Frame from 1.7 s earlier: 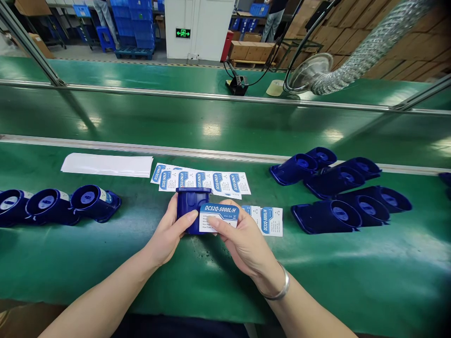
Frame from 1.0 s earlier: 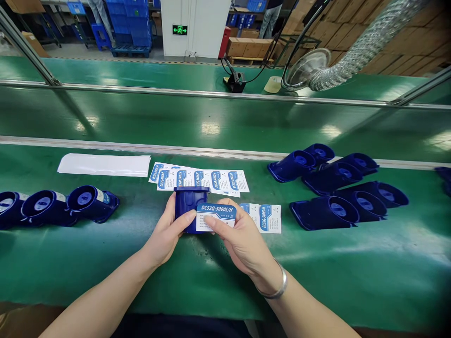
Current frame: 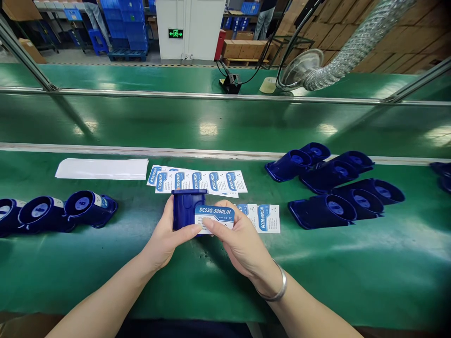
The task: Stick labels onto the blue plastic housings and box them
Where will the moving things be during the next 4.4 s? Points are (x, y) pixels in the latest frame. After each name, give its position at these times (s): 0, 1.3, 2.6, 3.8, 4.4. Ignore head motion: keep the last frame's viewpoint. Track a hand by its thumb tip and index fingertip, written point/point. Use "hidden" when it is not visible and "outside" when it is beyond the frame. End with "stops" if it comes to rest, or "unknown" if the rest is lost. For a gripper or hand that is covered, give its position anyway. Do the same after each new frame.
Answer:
blue plastic housing: (189, 211) (189, 212) (182, 211) (185, 214) (204, 230)
blue and white product label: (214, 219) (213, 217) (203, 216) (185, 219) (198, 233)
left hand: (199, 221)/(189, 191) (201, 223)/(184, 188) (192, 218)/(183, 195) (175, 207)/(198, 200) (191, 212)/(220, 228)
right hand: (205, 220)/(211, 215) (206, 219)/(209, 215) (220, 213)/(222, 219) (227, 200)/(214, 192) (224, 208)/(201, 190)

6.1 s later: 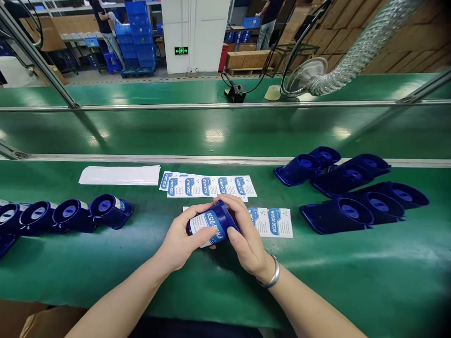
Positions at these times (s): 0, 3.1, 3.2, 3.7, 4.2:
blue plastic housing: (209, 225) hidden hidden hidden (204, 264)
blue and white product label: (206, 228) hidden hidden hidden (199, 263)

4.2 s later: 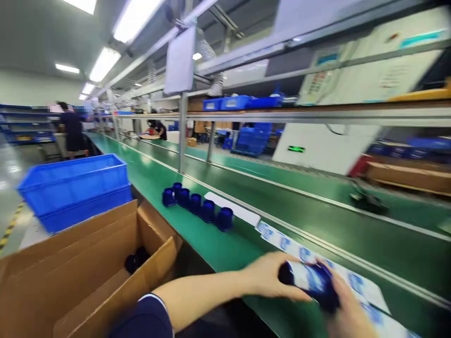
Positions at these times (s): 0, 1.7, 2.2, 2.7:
open cardboard box: (88, 272) (88, 272) (110, 275) (89, 300)

